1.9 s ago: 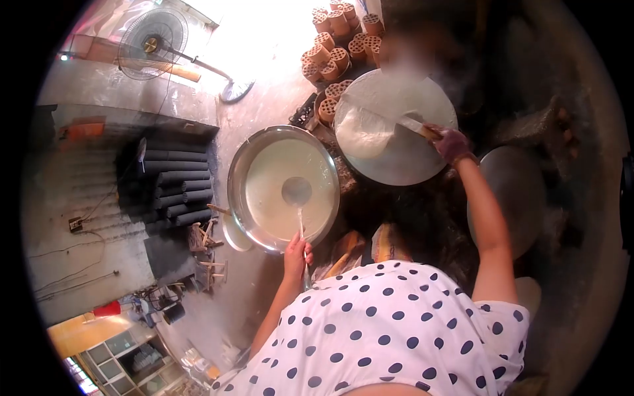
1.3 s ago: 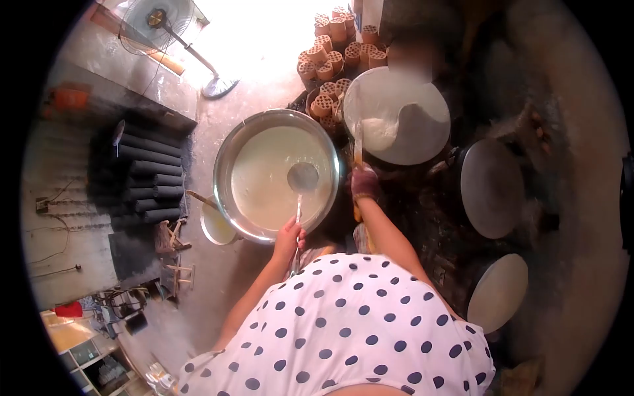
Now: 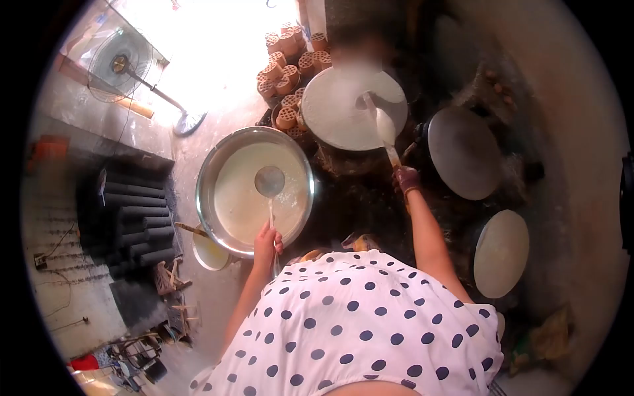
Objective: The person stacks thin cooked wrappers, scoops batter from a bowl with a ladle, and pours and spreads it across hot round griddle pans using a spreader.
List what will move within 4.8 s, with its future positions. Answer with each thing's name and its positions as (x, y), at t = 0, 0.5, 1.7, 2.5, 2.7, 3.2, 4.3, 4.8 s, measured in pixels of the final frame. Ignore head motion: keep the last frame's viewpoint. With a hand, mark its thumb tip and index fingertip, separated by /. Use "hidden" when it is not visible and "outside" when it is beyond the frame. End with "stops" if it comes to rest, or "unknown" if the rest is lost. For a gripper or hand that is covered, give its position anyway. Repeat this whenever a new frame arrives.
metal ladle: (271, 205) (305, 184) (336, 139) (305, 164) (302, 159) (459, 149) (489, 105) (437, 131)
long flat wooden spreader: (387, 142) (405, 133) (389, 129) (390, 149) (382, 160) (483, 218) (487, 198) (486, 179)
left hand: (274, 228)/(273, 216) (310, 210)/(310, 198) (333, 155)/(338, 155) (302, 166)/(311, 163) (300, 179)/(309, 172) (456, 153)/(459, 156) (479, 119)/(480, 113) (427, 140)/(430, 138)
right hand: (393, 165)/(392, 174) (411, 151)/(409, 160) (405, 152)/(404, 143) (389, 166)/(389, 158) (382, 185)/(383, 175) (465, 253)/(476, 244) (475, 203)/(477, 204) (480, 189)/(481, 192)

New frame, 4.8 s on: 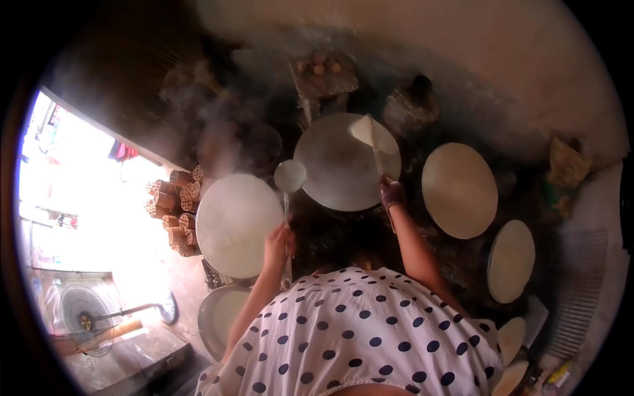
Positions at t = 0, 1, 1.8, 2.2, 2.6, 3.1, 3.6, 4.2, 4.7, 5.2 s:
metal ladle: (287, 205) (288, 230) (284, 239) (286, 243) (285, 252) (285, 273) (286, 275) (268, 302) (267, 297) (284, 280)
long flat wooden spreader: (378, 163) (363, 155) (353, 152) (349, 155) (344, 162) (343, 187) (388, 177) (328, 219) (365, 208) (377, 189)
left hand: (286, 226)/(290, 216) (291, 250)/(294, 240) (291, 266)/(290, 251) (293, 269)/(294, 255) (290, 277)/(291, 264) (296, 294)/(295, 282) (294, 296)/(294, 284) (276, 322)/(277, 310) (273, 318)/(275, 306) (287, 303)/(290, 290)
right hand: (382, 180)/(386, 178) (374, 164)/(377, 167) (363, 166)/(363, 159) (368, 165)/(369, 157) (367, 168)/(362, 160) (371, 178)/(367, 172) (401, 189)/(397, 190) (330, 225)/(330, 233) (362, 224)/(361, 232) (383, 211)/(382, 218)

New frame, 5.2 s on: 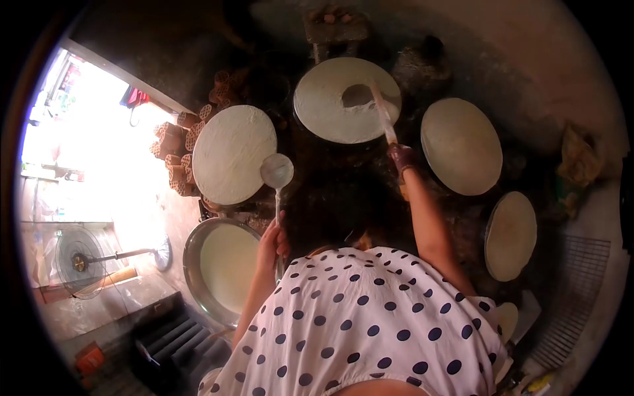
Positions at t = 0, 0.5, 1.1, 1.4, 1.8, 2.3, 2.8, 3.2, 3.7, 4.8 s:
metal ladle: (277, 200) (298, 181) (302, 179) (303, 183) (306, 180) (324, 127) (305, 141) (316, 118) (310, 106) (409, 175)
long flat wooden spreader: (387, 127) (389, 105) (389, 129) (385, 121) (377, 124) (381, 150) (352, 140) (370, 163) (385, 130) (492, 190)
left hand: (276, 226)/(282, 213) (295, 210)/(302, 197) (299, 209)/(305, 196) (300, 214)/(307, 201) (301, 201)/(308, 192) (327, 134)/(330, 133) (298, 150)/(307, 143) (318, 122)/(320, 128) (310, 111)/(317, 108) (389, 191)/(393, 190)
right hand: (391, 149)/(389, 157) (397, 121)/(395, 126) (389, 143)/(393, 140) (396, 133)/(399, 126) (390, 139)/(387, 135) (381, 166)/(384, 159) (369, 158)/(368, 152) (387, 184)/(392, 172) (393, 165)/(394, 156) (494, 214)/(495, 219)

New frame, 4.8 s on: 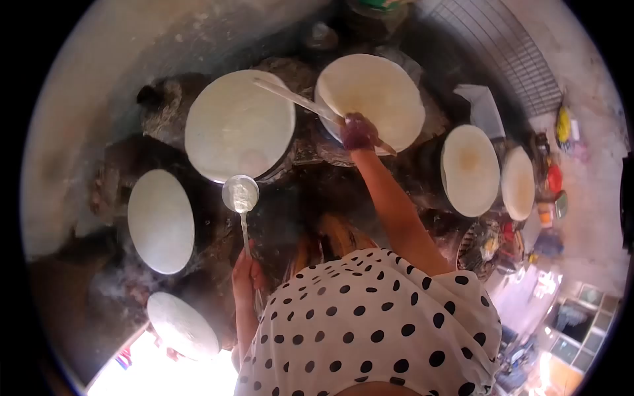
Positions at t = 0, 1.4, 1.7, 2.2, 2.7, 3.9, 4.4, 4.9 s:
metal ladle: (244, 224) (456, 178) (446, 185) (402, 197) (433, 186) (343, 377) (321, 362) outside
long flat wooden spreader: (317, 109) (520, 224) (522, 218) (431, 158) (572, 195) (340, 338) (327, 351) (325, 381)
thin round cooked wrapper: (371, 102) (516, 182) (518, 183) (525, 185) hidden hidden hidden hidden
thin round cooked wrapper: (471, 170) (471, 170) (471, 170) (471, 170) (550, 189) hidden hidden hidden
left hand: (248, 257)/(253, 245) (456, 196)/(451, 189) (442, 202)/(443, 193) (401, 221)/(400, 211) (429, 205)/(428, 196) (362, 375)/(354, 371) (327, 363)/(325, 360) (315, 395)/(310, 394)
right hand: (342, 120)/(350, 118) (514, 212)/(510, 214) (505, 212)/(503, 214) (445, 176)/(447, 175) (556, 200)/(554, 198) (378, 325)/(372, 322) (334, 346)/(327, 344) (339, 377)/(327, 376)

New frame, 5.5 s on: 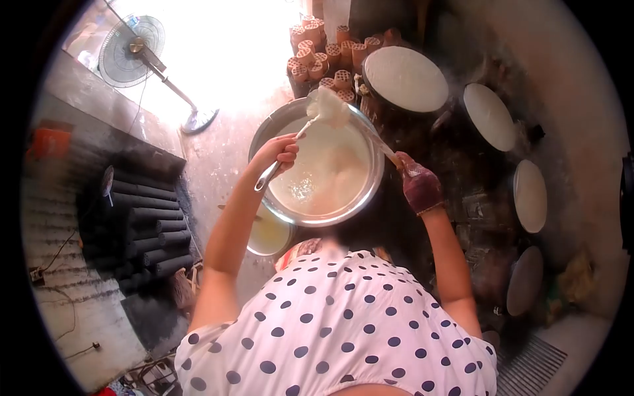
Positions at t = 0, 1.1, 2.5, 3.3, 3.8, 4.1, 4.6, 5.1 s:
metal ladle: (302, 133) (274, 140) (324, 158) (518, 236) (534, 277) (538, 268) (562, 227) (536, 209)
long flat wooden spreader: (384, 149) (385, 182) (396, 194) (494, 280) (516, 305) (516, 295) (520, 274) (532, 269)
left hand: (291, 140)/(302, 133) (269, 153)/(280, 145) (318, 163)/(326, 160) (520, 235)/(518, 239) (533, 277)/(531, 278) (536, 265)/(535, 266) (556, 226)/(558, 226) (534, 206)/(531, 209)
right hand: (404, 171)/(401, 155) (396, 204)/(398, 192) (404, 219)/(407, 205) (472, 302)/(480, 300) (505, 313)/(509, 313) (504, 290)/(509, 295) (515, 271)/(514, 275) (528, 271)/(524, 273)

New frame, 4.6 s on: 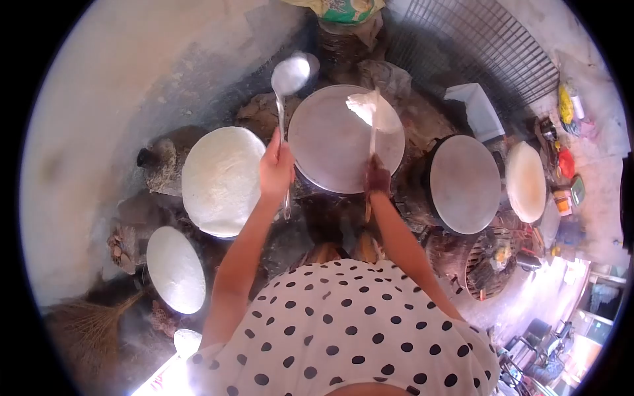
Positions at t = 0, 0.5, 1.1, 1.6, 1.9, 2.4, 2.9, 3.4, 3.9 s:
metal ladle: (281, 119) (273, 201) (288, 222) (292, 235) (296, 239) (293, 237) (297, 242) (306, 267) (303, 269)
long flat wooden spreader: (373, 147) (363, 127) (362, 126) (372, 122) (353, 134) (361, 121) (350, 143) (361, 144) (379, 139)
left hand: (285, 146)/(282, 130) (273, 220)/(277, 208) (290, 244)/(293, 232) (296, 252)/(299, 241) (299, 255)/(302, 245) (297, 255)/(300, 244) (302, 260)/(302, 250) (313, 284)/(315, 275) (306, 286)/(310, 278)
right hand: (371, 165)/(376, 158) (369, 143)/(371, 140) (381, 138)/(378, 137) (384, 133)/(382, 133) (376, 140)/(373, 137) (380, 136)/(379, 128) (378, 145)/(373, 136) (388, 139)/(378, 131) (393, 178)/(388, 168)

